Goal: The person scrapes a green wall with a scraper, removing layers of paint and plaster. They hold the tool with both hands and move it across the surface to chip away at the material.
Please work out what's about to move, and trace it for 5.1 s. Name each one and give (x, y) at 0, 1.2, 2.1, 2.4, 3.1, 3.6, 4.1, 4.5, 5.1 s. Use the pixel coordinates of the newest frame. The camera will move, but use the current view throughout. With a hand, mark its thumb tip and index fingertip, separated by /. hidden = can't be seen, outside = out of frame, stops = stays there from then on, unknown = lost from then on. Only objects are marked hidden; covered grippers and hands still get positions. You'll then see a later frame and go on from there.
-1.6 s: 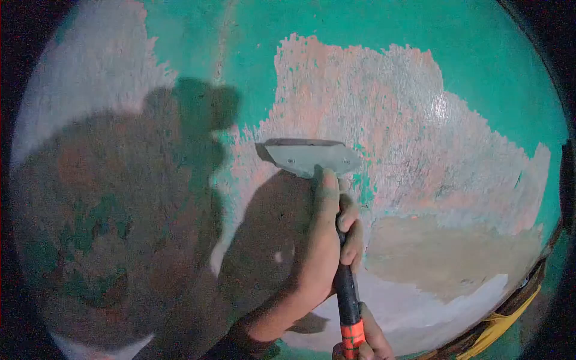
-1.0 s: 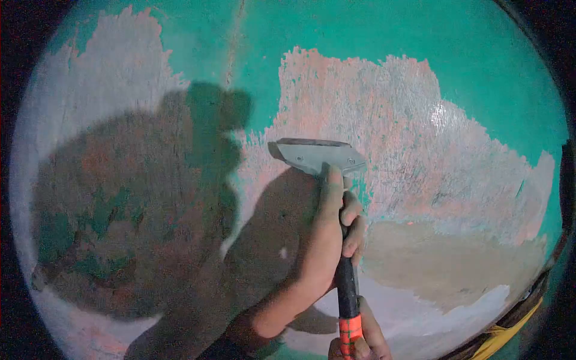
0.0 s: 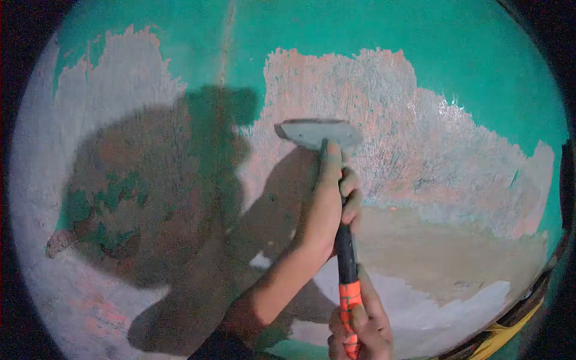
wide-blade scraper with black and orange handle: (343, 234) (352, 235) (336, 215) (333, 217) (346, 232) (350, 229) (355, 230) (367, 249) (379, 237)
left hand: (334, 146)/(346, 180) (335, 133)/(351, 158) (328, 118)/(341, 158) (326, 121)/(338, 161) (341, 148)/(347, 190) (347, 143)/(354, 182) (351, 143)/(357, 185) (367, 170)/(373, 204) (374, 158)/(382, 199)
right hand: (366, 311)/(359, 271) (380, 309)/(369, 268) (361, 304)/(347, 266) (359, 307)/(347, 264) (360, 318)/(354, 282) (360, 316)/(360, 278) (373, 314)/(362, 278) (379, 321)/(370, 288) (395, 318)/(380, 287)

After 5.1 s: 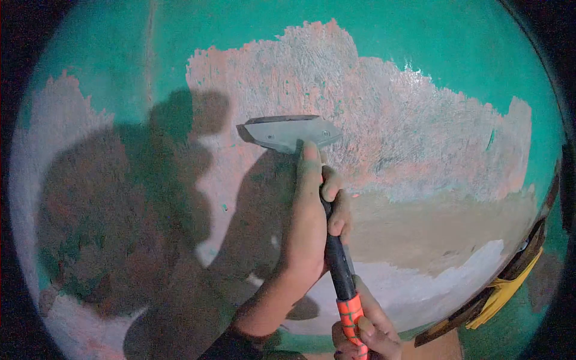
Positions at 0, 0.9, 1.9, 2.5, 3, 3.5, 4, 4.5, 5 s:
wide-blade scraper with black and orange handle: (333, 241) (334, 232) (337, 225) (338, 219) (335, 208) (335, 213) (335, 211) (336, 218) (343, 219)
left hand: (309, 152)/(329, 196) (307, 129)/(327, 179) (306, 123)/(329, 171) (305, 103)/(330, 150) (302, 100)/(329, 150) (304, 103)/(329, 150) (303, 102)/(326, 144) (306, 109)/(328, 152) (309, 111)/(333, 152)
right hand: (369, 325)/(351, 289) (375, 322)/(354, 279) (378, 318)/(360, 276) (386, 315)/(364, 268) (384, 314)/(362, 264) (380, 318)/(361, 266) (383, 317)/(360, 266) (378, 318)/(362, 269) (392, 314)/(369, 264)

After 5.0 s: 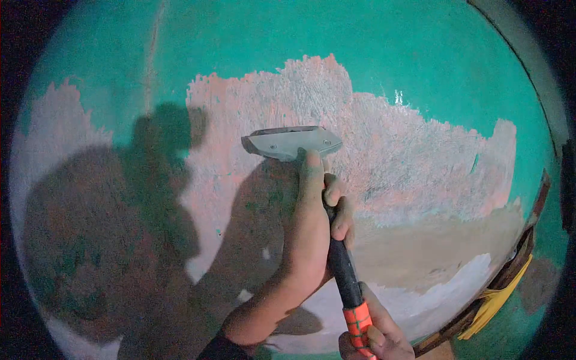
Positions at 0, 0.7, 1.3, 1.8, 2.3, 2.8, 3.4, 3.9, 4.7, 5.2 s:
wide-blade scraper with black and orange handle: (337, 248) (353, 247) (357, 245) (357, 246) (357, 246) (360, 247) (362, 247) (349, 285) (335, 265) (335, 266)
left hand: (308, 151)/(328, 189) (314, 149)/(335, 179) (319, 151)/(339, 178) (320, 150)/(337, 174) (322, 154)/(339, 177) (326, 153)/(344, 170) (322, 146)/(336, 174) (332, 219)/(343, 253) (321, 214)/(344, 219) (324, 215)/(345, 224)
right hand: (383, 328)/(360, 286) (409, 324)/(379, 285) (416, 323)/(384, 284) (413, 322)/(383, 281) (414, 317)/(386, 280) (415, 317)/(383, 280) (420, 312)/(384, 278) (368, 346)/(368, 317) (360, 346)/(358, 322) (361, 347)/(355, 323)

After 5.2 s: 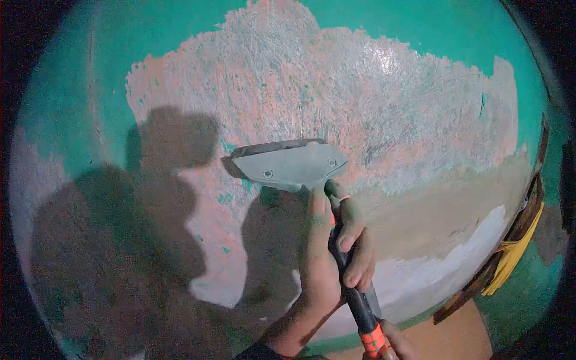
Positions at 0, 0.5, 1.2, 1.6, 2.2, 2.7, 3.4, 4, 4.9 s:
wide-blade scraper with black and orange handle: (341, 261) (348, 256) (348, 257) (349, 252) (348, 253) (359, 263) (373, 262) (381, 267) (398, 255)
left hand: (312, 196)/(344, 203) (317, 192)/(348, 199) (318, 190)/(349, 193) (319, 192)/(349, 195) (321, 189)/(350, 196) (335, 214)/(363, 219) (348, 209)/(373, 208) (355, 223)/(380, 219) (377, 204)/(398, 203)
right hand: (390, 353)/(379, 322) (404, 356)/(389, 322) (404, 355)/(388, 321) (409, 353)/(389, 322) (399, 347)/(391, 312) (387, 348)/(384, 318) (412, 344)/(399, 318) (418, 338)/(410, 311) (431, 335)/(420, 307)

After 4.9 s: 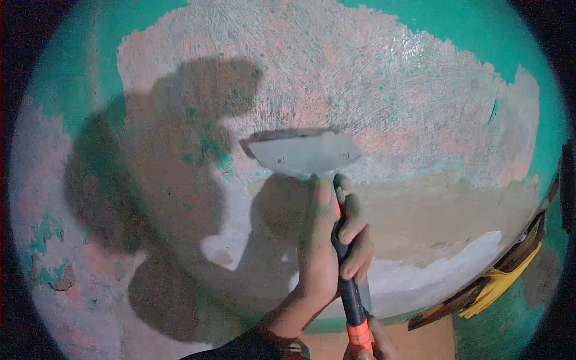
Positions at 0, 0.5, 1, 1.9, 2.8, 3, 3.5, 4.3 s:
wide-blade scraper with black and orange handle: (341, 252) (339, 254) (336, 252) (327, 257) (325, 261) (325, 263) (340, 257) (346, 254)
left hand: (315, 188)/(348, 193) (312, 196)/(344, 205) (303, 197)/(342, 203) (298, 202)/(333, 206) (297, 210)/(330, 210) (298, 207)/(330, 216) (318, 199)/(348, 205) (323, 193)/(356, 198)
right hand: (361, 352)/(365, 316) (365, 355)/(366, 319) (362, 359)/(362, 326) (363, 358)/(361, 321) (357, 355)/(353, 323) (357, 355)/(355, 321) (362, 356)/(361, 321) outside/(367, 322)

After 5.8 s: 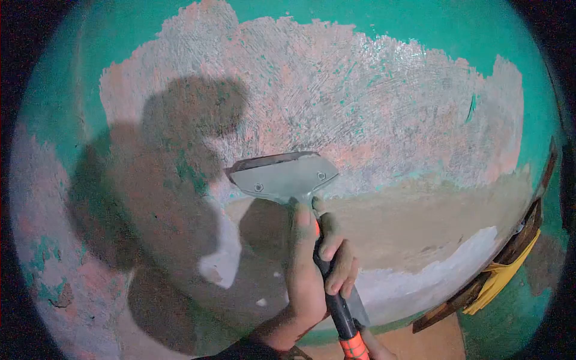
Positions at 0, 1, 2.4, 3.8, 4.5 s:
wide-blade scraper with black and orange handle: (325, 267) (327, 271) (344, 271) (364, 270) (367, 266)
left hand: (298, 210)/(330, 208) (302, 218)/(333, 225) (332, 213)/(347, 248) (352, 223)/(369, 250) (354, 224)/(369, 224)
right hand: outside/(356, 331) outside/(356, 332) (353, 358)/(354, 329) (373, 350)/(372, 329) (387, 344)/(384, 323)

